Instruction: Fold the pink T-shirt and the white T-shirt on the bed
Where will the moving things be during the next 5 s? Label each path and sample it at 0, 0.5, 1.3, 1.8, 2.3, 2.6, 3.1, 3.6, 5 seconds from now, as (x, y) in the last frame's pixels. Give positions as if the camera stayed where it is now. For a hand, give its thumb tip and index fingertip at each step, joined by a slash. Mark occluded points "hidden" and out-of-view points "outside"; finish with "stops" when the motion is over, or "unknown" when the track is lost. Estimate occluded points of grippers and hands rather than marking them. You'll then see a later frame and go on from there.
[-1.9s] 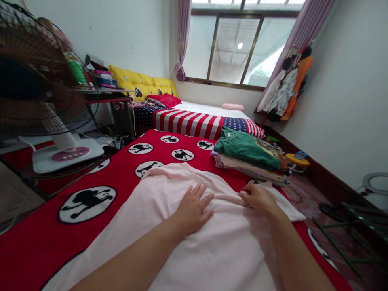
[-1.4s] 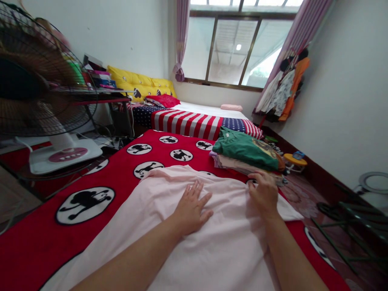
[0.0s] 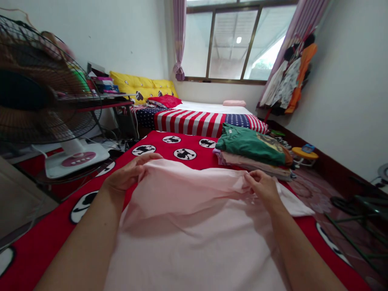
pale pink T-shirt: (197, 226) (202, 231) (204, 222) (207, 216) (205, 222) (205, 222) (205, 222) (205, 222) (197, 218)
left hand: (155, 167)/(162, 161) (164, 165)/(164, 180) (163, 150)/(163, 150) (179, 164)/(178, 158) (221, 215)/(217, 193) (223, 225)/(228, 206) (211, 194)/(215, 189) (202, 184)/(203, 177) (140, 156)/(138, 155)
right hand: (245, 175)/(246, 177) (249, 180)/(248, 181) (251, 167)/(252, 177) (241, 175)/(249, 166) (246, 183)/(251, 177) (228, 184)/(232, 172) (237, 183)/(245, 174) (233, 184)/(238, 175) unknown

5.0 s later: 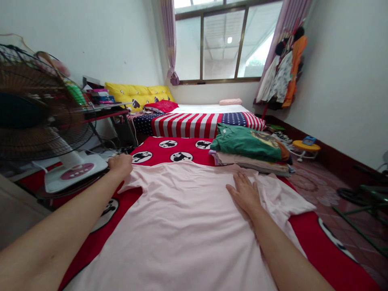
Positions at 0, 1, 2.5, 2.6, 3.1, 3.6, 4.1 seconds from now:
pale pink T-shirt: (194, 222) (199, 221) (199, 227) (200, 226) (202, 225) (204, 223) (205, 229)
left hand: (135, 164)/(133, 163) (193, 170)/(194, 167) unknown

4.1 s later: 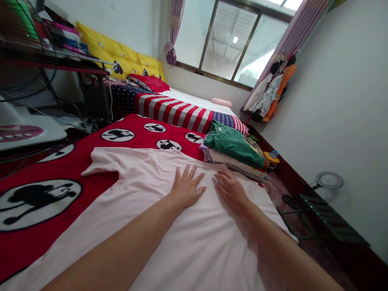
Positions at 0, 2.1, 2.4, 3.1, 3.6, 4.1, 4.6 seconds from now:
left hand: (206, 186)/(204, 173) outside/(224, 279) (184, 186)/(186, 174) (179, 161)/(181, 154) (191, 198)/(193, 180) (183, 178)/(181, 163) (174, 167)/(170, 157)
right hand: (221, 180)/(218, 174) outside (223, 243)/(214, 229) (220, 181)/(224, 172) (220, 181)/(224, 172) (217, 182)/(222, 172) (187, 185)/(194, 170)

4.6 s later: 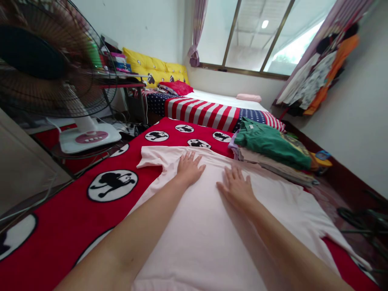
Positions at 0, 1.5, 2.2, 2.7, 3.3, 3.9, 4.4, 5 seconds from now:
pale pink T-shirt: (212, 214) (227, 235) (233, 241) (241, 261) (251, 239) (246, 229) (239, 216) (245, 215)
left hand: (205, 164)/(201, 155) (191, 148)/(187, 140) (128, 247)/(117, 244) (135, 276)/(130, 254) outside (222, 182)/(212, 165) (224, 184)/(217, 168) (225, 182)/(214, 166)
right hand: (219, 182)/(225, 169) (220, 192)/(221, 179) (229, 184)/(237, 169) (233, 155)/(230, 150) (247, 181)/(243, 178) (252, 184)/(249, 173) (253, 178)/(254, 173) (249, 172)/(249, 172)

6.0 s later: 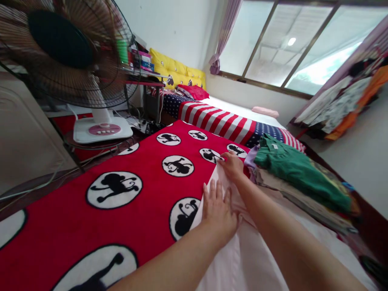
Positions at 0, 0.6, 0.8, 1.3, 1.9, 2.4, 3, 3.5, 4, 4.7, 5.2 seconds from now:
pale pink T-shirt: (252, 241) (253, 242) (261, 263) (261, 263) (258, 278) outside outside outside outside (243, 250) (244, 248)
left hand: (242, 211)/(230, 187) (241, 209)/(230, 185) (241, 210)/(229, 185) (236, 208)/(227, 187) (237, 209)/(233, 191) (258, 218)/(253, 197) (257, 237)/(257, 226) (255, 204)/(261, 205) (233, 182)/(237, 179) (236, 188)/(236, 184) (230, 187)/(236, 177)
right hand: (220, 159)/(220, 158) (232, 169)/(235, 175) (232, 170)/(233, 165) (239, 212)/(238, 194) outside (324, 264)/(312, 239) unknown

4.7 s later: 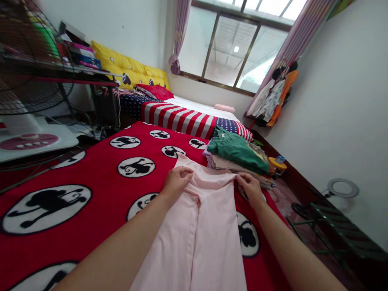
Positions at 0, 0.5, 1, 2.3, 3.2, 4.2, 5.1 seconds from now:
left hand: (193, 175)/(193, 172) (188, 176)/(194, 166) (189, 178)/(201, 169) (239, 238)/(239, 220) (237, 249)/(240, 230) (226, 203)/(227, 201) (219, 195)/(205, 183)
right hand: (236, 176)/(236, 177) (235, 178)/(235, 179) (229, 175)/(229, 176) (240, 193)/(241, 189) (236, 181)/(238, 180) (226, 176)/(224, 175) (224, 184)/(222, 178)

